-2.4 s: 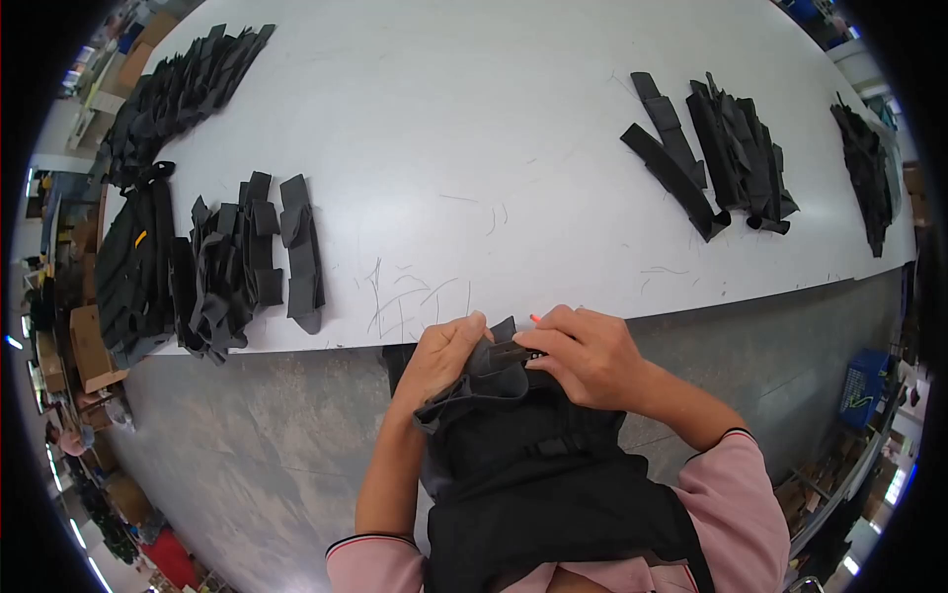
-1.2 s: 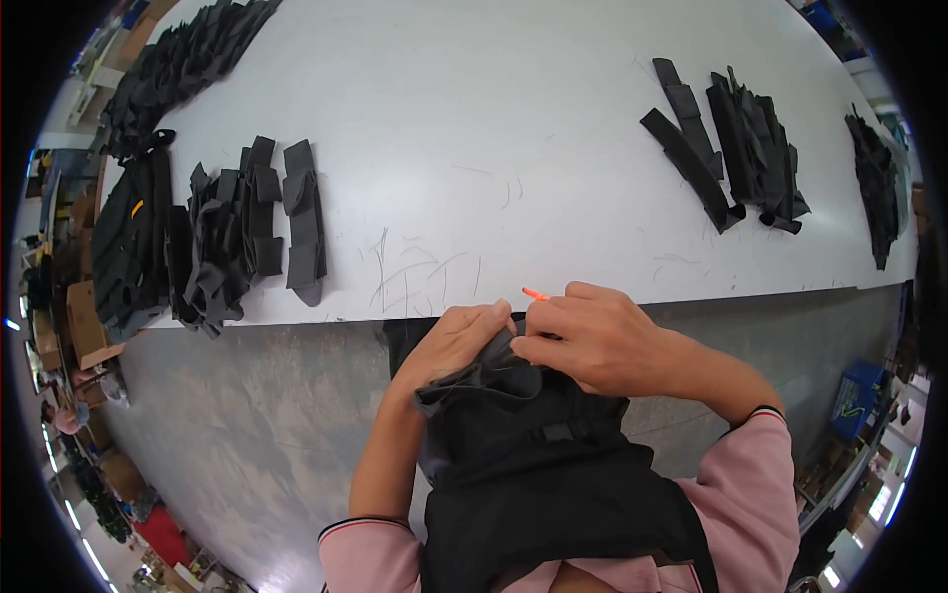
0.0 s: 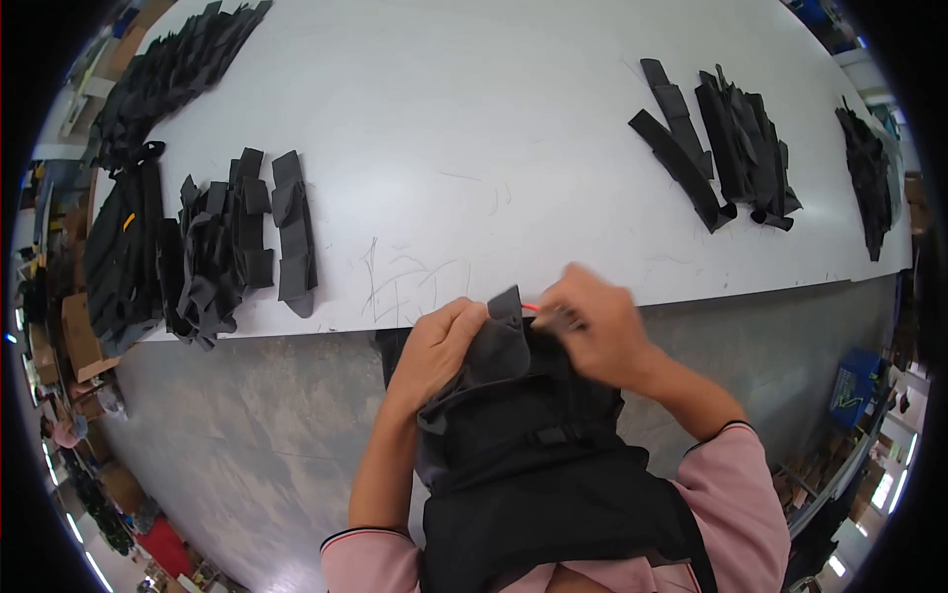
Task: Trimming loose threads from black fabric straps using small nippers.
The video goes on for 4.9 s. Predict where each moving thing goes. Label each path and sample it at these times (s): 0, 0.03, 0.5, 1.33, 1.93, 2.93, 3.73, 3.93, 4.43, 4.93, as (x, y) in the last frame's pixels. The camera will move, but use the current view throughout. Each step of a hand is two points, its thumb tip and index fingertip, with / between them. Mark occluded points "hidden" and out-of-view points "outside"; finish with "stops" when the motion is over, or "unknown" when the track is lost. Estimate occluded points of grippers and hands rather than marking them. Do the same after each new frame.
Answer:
dark grey fabric strap with loops: (471, 377) (471, 371) (498, 287) (475, 281) (434, 270) (411, 270) (409, 269) (416, 275) (425, 272) (437, 276)
thread nippers with orange cord: (560, 317) (595, 298) (543, 318) (523, 323) (530, 292) (488, 350) (488, 314) (473, 319) (526, 309) (511, 313)
left hand: (482, 305)/(486, 333) (478, 305)/(482, 330) (489, 338)/(475, 296) (480, 334)/(464, 288) (468, 310)/(464, 275) (380, 278)/(422, 246) (396, 293)/(439, 259) (403, 293)/(444, 263) (398, 290)/(441, 269) (407, 290)/(449, 273)
right hand: (550, 316)/(551, 308) (565, 297)/(568, 288) (513, 307)/(525, 286) (535, 336)/(525, 312) (515, 309)/(518, 280) (488, 361)/(488, 337) (485, 324)/(487, 302) (479, 326)/(475, 305) (520, 319)/(529, 297) (517, 321)/(520, 302)

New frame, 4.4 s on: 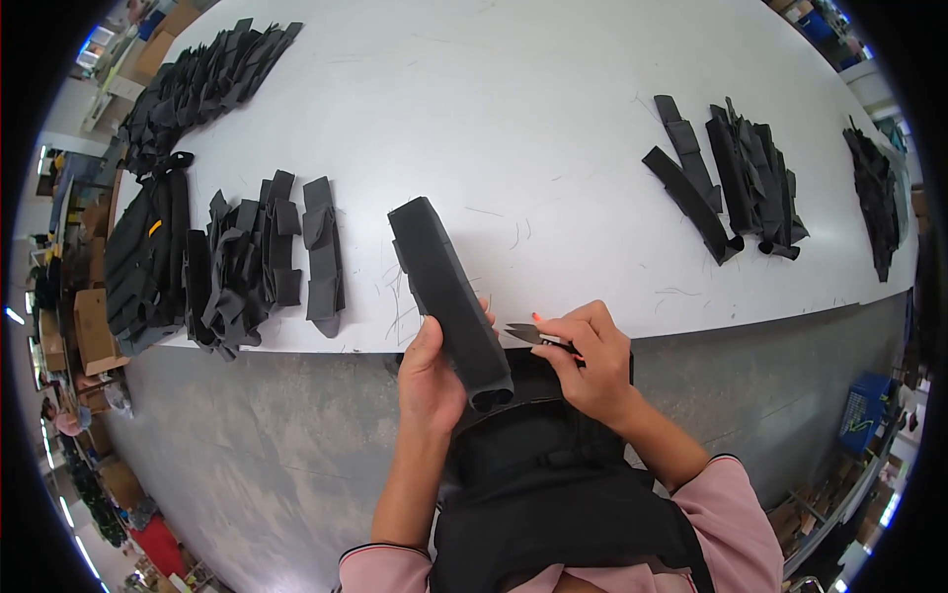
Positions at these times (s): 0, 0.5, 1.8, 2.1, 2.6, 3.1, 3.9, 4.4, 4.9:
dark grey fabric strap with loops: (450, 299) (461, 304) (460, 308) (458, 319) (437, 330) (445, 335) (458, 343) (462, 346) (470, 355)
thread nippers with orange cord: (544, 338) (530, 341) (518, 360) (520, 357) (481, 378) (476, 384) (515, 374) (520, 324) (529, 324)
left hand: (425, 315)/(465, 298) (433, 315)/(473, 301) (443, 319)/(461, 317) (431, 317)/(450, 320) (446, 322)/(454, 362) (457, 330)/(464, 367) (447, 331)/(469, 297) (458, 336)/(470, 327) (467, 342)/(480, 333)
right hand: (537, 347)/(547, 327) (535, 348)/(539, 331) (516, 366)/(520, 348) (520, 361)/(520, 347) (484, 386)/(483, 369) (482, 395)/(479, 379) (499, 392)/(497, 365) (523, 337)/(520, 309) (531, 334)/(525, 311)

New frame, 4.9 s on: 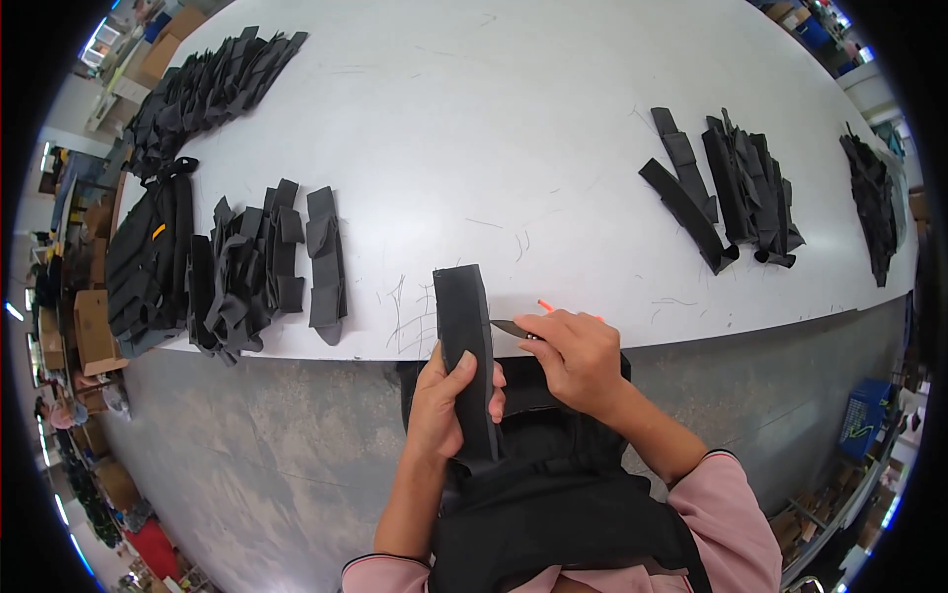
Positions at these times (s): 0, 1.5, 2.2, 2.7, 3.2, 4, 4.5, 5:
dark grey fabric strap with loops: (470, 363) (502, 396) (494, 404) (491, 399) (470, 354) (486, 360) (493, 371) (503, 372)
thread nippers with orange cord: (527, 334) (546, 307) (545, 320) (546, 328) (550, 333) (564, 345) (552, 346) (546, 293)
left hand: (467, 350)/(480, 342) (491, 364)/(497, 314) (486, 354)/(515, 322) (503, 355)/(510, 326) (505, 362)/(501, 317) (517, 364)/(494, 320) (521, 367)/(504, 323) (522, 385)/(500, 320)
right hand: (529, 343)/(523, 321) (521, 332)/(515, 322) (554, 328)/(546, 308) (554, 334)/(547, 315) (556, 341)/(540, 327) (556, 349)/(561, 323) (552, 347)/(549, 329) (524, 305)/(519, 310)

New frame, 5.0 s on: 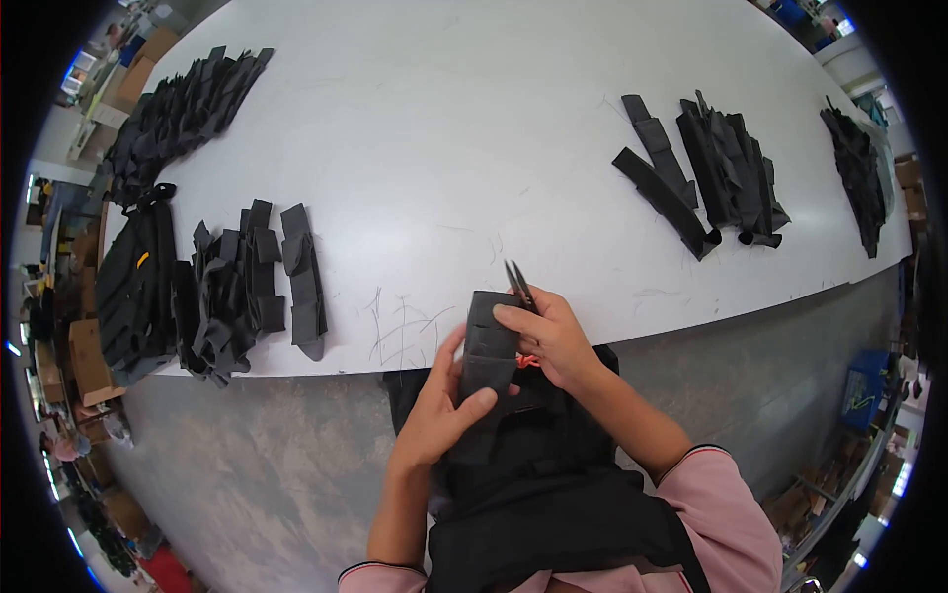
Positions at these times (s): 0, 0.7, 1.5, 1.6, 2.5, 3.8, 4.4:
thread nippers with orange cord: (523, 294) (502, 349) (498, 355) (499, 356) (495, 353) (529, 325) (517, 335)
left hand: (503, 389)/(478, 324) (475, 354)/(477, 347) (448, 354)/(490, 349) (450, 355)/(494, 351) (455, 357)/(497, 356) (480, 365)/(476, 344) (482, 371)/(479, 345)
right hand: (501, 308)/(497, 313) (506, 357)/(503, 341) (503, 362)/(500, 338) (503, 364)/(498, 339) (503, 362)/(495, 342) (520, 336)/(525, 313) (520, 343)/(519, 324)

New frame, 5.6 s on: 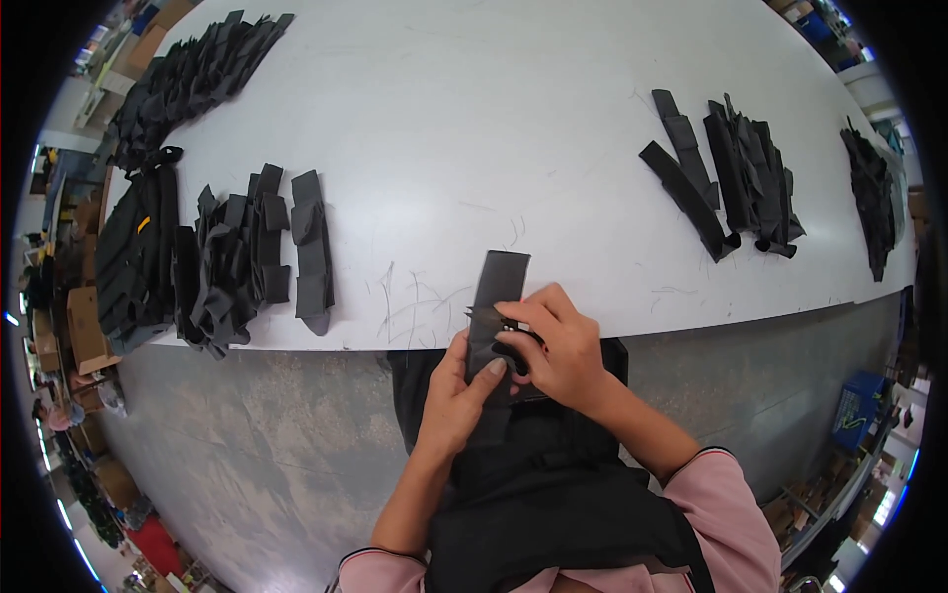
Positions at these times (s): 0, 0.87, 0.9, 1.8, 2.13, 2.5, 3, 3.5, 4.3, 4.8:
dark grey fabric strap with loops: (490, 347) (457, 333) (456, 333) (457, 330) (459, 331) (474, 340) (478, 360) (485, 369) (469, 348) (428, 314)
thread nippers with orange cord: (505, 323) (499, 349) (503, 347) (498, 350) (518, 346) (519, 349) (501, 360) (504, 369) (518, 355) (525, 381)
left hand: (501, 361)/(496, 326) (442, 342)/(455, 304) (442, 342)/(455, 304) (451, 338)/(452, 303) (446, 336)/(463, 303) (449, 335)/(487, 311) (483, 367)/(487, 352) (489, 381)/(495, 361) (470, 356)/(474, 337) (411, 295)/(424, 278)
right hand: (507, 329)/(507, 307) (505, 363)/(502, 341) (508, 362)/(505, 340) (510, 358)/(503, 336) (515, 358)/(516, 333) (510, 360)/(507, 338) (511, 368)/(501, 347) (516, 375)/(501, 354) (519, 362)/(515, 340) (526, 394)/(517, 370)

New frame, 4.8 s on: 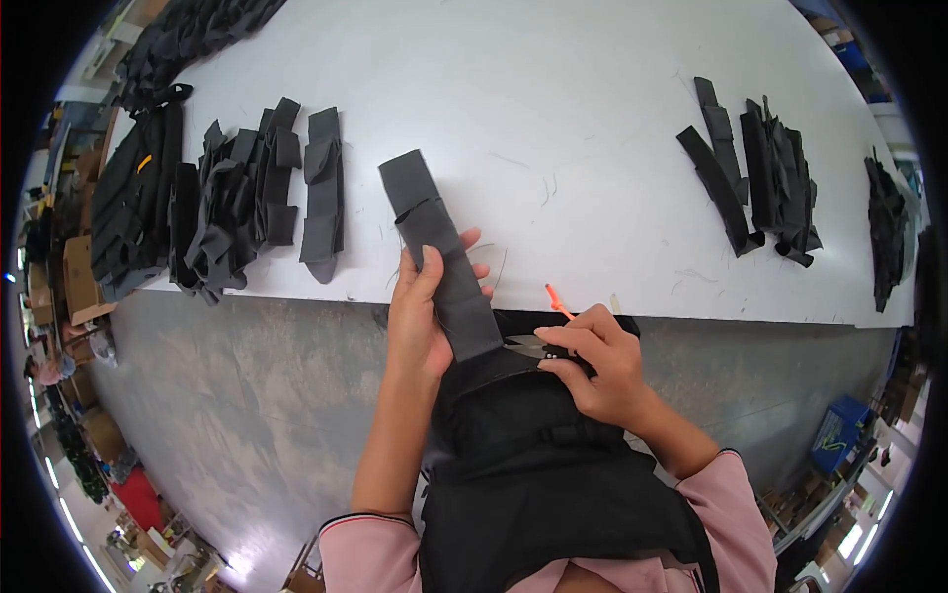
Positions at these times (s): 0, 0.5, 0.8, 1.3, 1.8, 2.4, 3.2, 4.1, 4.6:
dark grey fabric strap with loops: (446, 267) (442, 268) (443, 265) (440, 267) (454, 264) (463, 273) (421, 268) (425, 270) (442, 267)
thread nippers with orange cord: (545, 348) (520, 349) (538, 352) (526, 348) (510, 362) (524, 364) (543, 341) (541, 343) (510, 402)
left hand: (431, 244)/(445, 229) (419, 248)/(435, 226) (421, 244)/(437, 230) (415, 249)/(437, 226) (430, 248)/(454, 233) (445, 253)/(470, 243) (391, 250)/(422, 226) (396, 253)/(425, 227) (415, 239)/(438, 220)
right hand: (544, 363)/(539, 336) (526, 361)/(520, 335) (540, 361)/(536, 339) (536, 358)/(528, 336) (518, 373)/(516, 350) (531, 375)/(521, 357) (541, 355)/(542, 331) (532, 354)/(530, 331) (516, 380)/(502, 377)

